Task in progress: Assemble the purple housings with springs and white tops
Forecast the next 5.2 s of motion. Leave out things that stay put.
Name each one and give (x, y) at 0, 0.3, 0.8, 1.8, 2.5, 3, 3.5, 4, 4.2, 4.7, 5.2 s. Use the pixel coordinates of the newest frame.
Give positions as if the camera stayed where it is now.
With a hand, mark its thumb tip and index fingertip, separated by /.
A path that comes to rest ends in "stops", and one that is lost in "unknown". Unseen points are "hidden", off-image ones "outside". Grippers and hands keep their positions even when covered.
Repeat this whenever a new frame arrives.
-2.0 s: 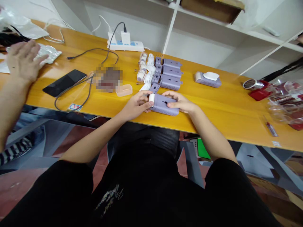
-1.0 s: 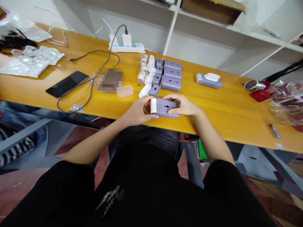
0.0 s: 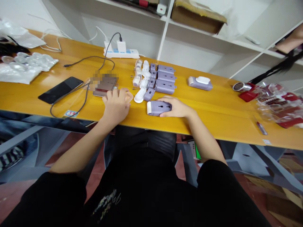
translucent pink cap: (128, 97) (130, 101) (135, 110) (144, 111) (144, 112) (148, 111) (145, 110) (144, 111) (144, 111) (144, 110) (142, 110)
white oval brush top: (140, 96) (140, 96) (140, 96) (140, 96) (140, 96) (140, 96) (135, 99) (144, 99) (152, 105) (164, 107) (160, 109)
left hand: (131, 104)/(129, 93) (136, 112)/(133, 94) (136, 118)/(141, 102) (144, 120)/(145, 105) (144, 120)/(148, 106) (139, 105)/(141, 95) (134, 103)/(131, 97) (142, 105)/(139, 93) (149, 111)/(148, 96) (148, 120)/(152, 98) (148, 119)/(151, 99)
right hand: (159, 119)/(155, 103) (159, 119)/(154, 103) (159, 118)/(154, 103) (153, 121)/(149, 106) (156, 116)/(153, 108) (159, 115)/(156, 107) (156, 111)/(154, 104) (159, 104)/(155, 92) (154, 111)/(150, 101) (165, 112)/(165, 106) (160, 113)/(160, 107)

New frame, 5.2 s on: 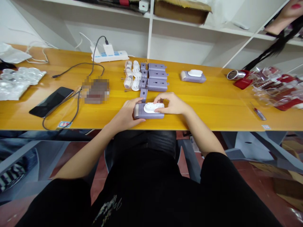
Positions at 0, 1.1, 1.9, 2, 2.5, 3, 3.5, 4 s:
metal coil spring: hidden hidden (166, 77) (170, 80) (173, 90) (165, 92) (161, 89) (159, 87)
left hand: (143, 119)/(144, 99) (143, 119)/(144, 99) (142, 92)/(136, 91) (144, 94)/(137, 95) (143, 98)/(143, 91) (143, 99)/(146, 88) stops
right hand: (154, 112)/(154, 106) (149, 96)/(148, 90) (164, 69)/(159, 64) (170, 66)/(165, 61) (170, 66)/(162, 67) (158, 86)/(155, 76) (155, 95)/(153, 89) (151, 93)/(151, 87)

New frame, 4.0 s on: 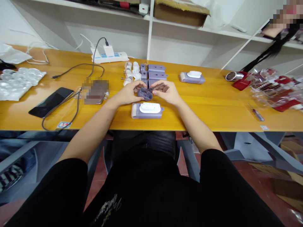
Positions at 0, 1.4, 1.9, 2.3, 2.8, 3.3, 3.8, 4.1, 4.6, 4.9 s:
right hand: (151, 94)/(151, 88) (149, 94)/(149, 92) (148, 93)/(152, 91) (148, 93)/(153, 93) (147, 92)/(155, 95) (146, 91)/(157, 95) (145, 92)/(151, 91) (147, 88)/(150, 91) stops

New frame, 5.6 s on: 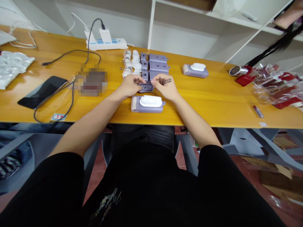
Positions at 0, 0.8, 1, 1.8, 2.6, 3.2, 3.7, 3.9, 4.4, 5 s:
purple end cap: (146, 88) (147, 89) (146, 90) (144, 89) (145, 90) (148, 80) (149, 81) (149, 81) (146, 82) (151, 80)
metal coil spring: (162, 81) (161, 83) (160, 84) (158, 87) (158, 82) (158, 64) (150, 66) (149, 75) (142, 84) (144, 54)
left hand: (143, 90)/(145, 84) (145, 91)/(143, 86) (145, 91)/(144, 87) (145, 91)/(144, 85) (145, 88)/(145, 86) (148, 76)/(143, 76) (145, 82)/(144, 76) (145, 83)/(144, 77) (148, 86)/(145, 77) (148, 81)/(147, 77)
right hand: (148, 80)/(152, 84) (146, 84)/(151, 85) (146, 85)/(151, 86) (147, 91)/(149, 87) (146, 88)/(149, 85) (150, 80)/(151, 65) (149, 85)/(148, 68) (150, 86)/(148, 70) (149, 87)/(147, 73) (149, 82)/(148, 67)

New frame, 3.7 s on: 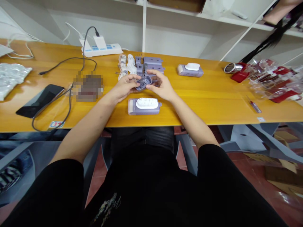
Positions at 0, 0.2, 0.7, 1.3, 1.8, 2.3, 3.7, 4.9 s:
purple housing with white roller: (144, 108) (144, 108) (144, 108) (144, 108) (145, 109) (132, 103) (137, 100) (138, 100)
translucent pink cap: (131, 107) (131, 107) (131, 107) (131, 107) (131, 108) (119, 100) (124, 99) (125, 99)
white oval brush top: (147, 103) (147, 103) (147, 103) (147, 103) (147, 104) (134, 99) (139, 95) (140, 95)
purple end cap: (144, 83) (144, 83) (141, 85) (146, 82) (175, 74) (174, 96) (158, 99) (157, 99)
metal coil spring: (144, 69) (143, 78) (138, 87) (138, 58) (161, 71) (159, 96) hidden hidden
left hand: (140, 85)/(139, 79) (141, 86)/(140, 79) (144, 88)/(140, 80) (143, 83)/(142, 80) (139, 110)/(144, 96) (127, 109)/(128, 95) (136, 108)/(134, 90) (135, 107)/(133, 91)
right hand: (144, 87)/(143, 71) (145, 88)/(143, 73) (144, 89)/(142, 76) (143, 85)/(142, 70) (176, 68)/(170, 66) (168, 93)/(170, 92) (155, 110)/(150, 92) (154, 109)/(150, 92)

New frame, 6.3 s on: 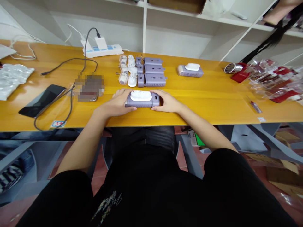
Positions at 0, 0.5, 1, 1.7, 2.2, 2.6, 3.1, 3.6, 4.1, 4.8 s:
purple housing with white roller: (140, 101) (140, 101) (141, 101) (141, 101) (139, 98) (142, 98) (142, 98) (142, 98) (146, 101) (149, 101)
translucent pink cap: (127, 100) (127, 100) (128, 100) (127, 100) (125, 98) (128, 98) (129, 98) (129, 98) (132, 102) (135, 101)
white oval brush top: (141, 96) (141, 96) (142, 96) (142, 96) (140, 96) (143, 98) (143, 98) (143, 96) (146, 97) (150, 96)
purple end cap: (156, 100) (156, 99) (156, 99) (155, 100) (155, 97) (158, 97) (158, 97) (157, 97) (161, 99) (165, 100)
left hand: (136, 109)/(135, 94) (138, 109)/(136, 94) (137, 109)/(136, 92) (136, 109)/(135, 92) (135, 108)/(133, 88) (136, 106)/(136, 89) (136, 106)/(136, 89) (140, 109)/(137, 89) (143, 111)/(140, 93) (144, 113)/(140, 90)
right hand: (151, 111)/(147, 92) (151, 111)/(148, 93) (150, 110)/(146, 92) (151, 111)/(148, 92) (155, 104)/(151, 88) (155, 98)/(154, 89) (155, 98)/(153, 90) (156, 98)/(152, 89) (155, 113)/(150, 92) (157, 110)/(152, 94)

